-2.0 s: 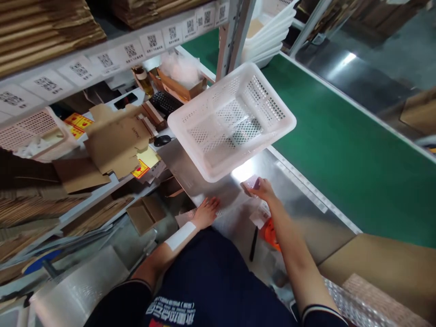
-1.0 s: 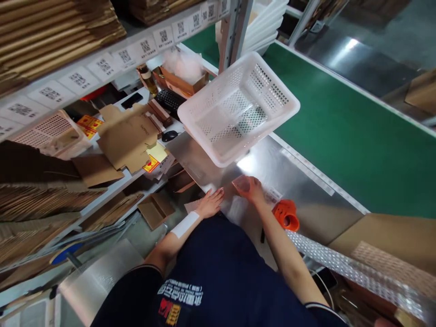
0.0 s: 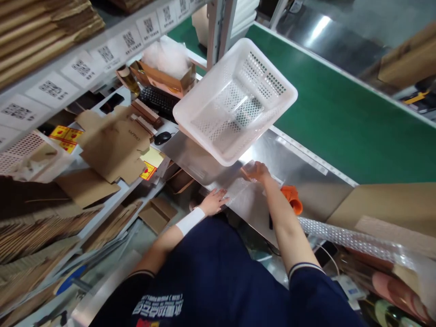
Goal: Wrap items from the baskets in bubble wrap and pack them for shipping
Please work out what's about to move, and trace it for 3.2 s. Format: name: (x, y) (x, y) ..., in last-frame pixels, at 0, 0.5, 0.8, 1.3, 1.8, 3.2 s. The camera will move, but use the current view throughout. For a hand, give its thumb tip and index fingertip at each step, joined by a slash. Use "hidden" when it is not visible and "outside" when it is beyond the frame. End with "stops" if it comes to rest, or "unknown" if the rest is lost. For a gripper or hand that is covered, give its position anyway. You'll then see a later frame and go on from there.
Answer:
small pink box: (248, 168) (242, 175) (232, 182) (234, 180) (234, 179) (226, 189)
long narrow bubble wrap strip: (238, 193) (237, 200) (232, 204) (226, 203) (214, 206) (219, 211)
left hand: (220, 209)/(230, 199) (218, 208)/(225, 201) (218, 207)/(225, 201) (217, 205)/(226, 199) (210, 201)/(206, 195) (213, 210)/(208, 212)
right hand: (247, 175)/(252, 167) (239, 179)/(243, 172) (235, 192)/(233, 184) (233, 189)/(237, 173) (232, 187)/(239, 171) (228, 196)/(231, 180)

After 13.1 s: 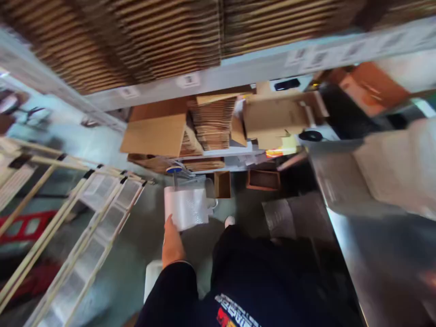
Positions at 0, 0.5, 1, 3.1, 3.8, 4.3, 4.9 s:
wide bubble wrap sheet: hidden hidden (346, 216) outside (424, 261) (415, 259) (410, 257)

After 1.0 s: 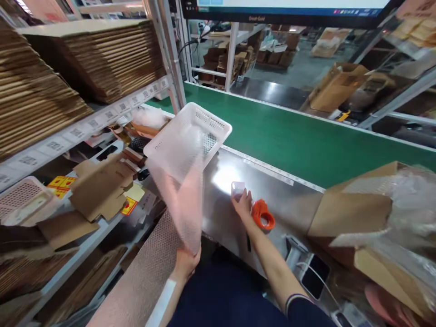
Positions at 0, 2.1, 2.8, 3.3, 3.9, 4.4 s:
small pink box: (238, 189) (262, 187) stops
wide bubble wrap sheet: (181, 209) (233, 178) (222, 192) (221, 194) stops
left hand: (196, 244)/(199, 242) (229, 206)/(228, 195) (202, 219)/(198, 206) (198, 209)/(198, 198) (192, 202)/(196, 196) (194, 200)/(198, 195)

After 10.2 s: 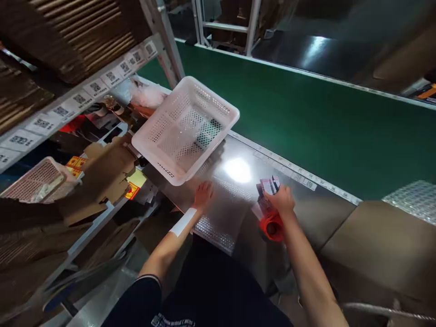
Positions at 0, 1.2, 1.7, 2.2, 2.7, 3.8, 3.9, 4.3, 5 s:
small pink box: (268, 186) (214, 186) (217, 186) (219, 187) (218, 187) (220, 188) (220, 188) (219, 187) (218, 185)
black utility knife: (275, 183) (218, 185) (238, 204) (225, 189) (226, 189) (219, 206) (217, 210) (208, 234) (232, 257)
left hand: (214, 193)/(214, 185) (220, 232)/(221, 214) (215, 198)/(222, 191) (222, 183)/(231, 185) (227, 181)/(232, 186) (229, 179)/(231, 185) (229, 179)/(231, 185) (229, 179)/(231, 184) (209, 207)/(216, 199)
right hand: (264, 190)/(276, 186) (216, 193)/(220, 176) (234, 205)/(234, 203) (220, 197)/(225, 190) (222, 196)/(227, 190) (213, 214)/(220, 206) (211, 219)/(218, 210) (202, 243)/(208, 233) (230, 243)/(224, 249)

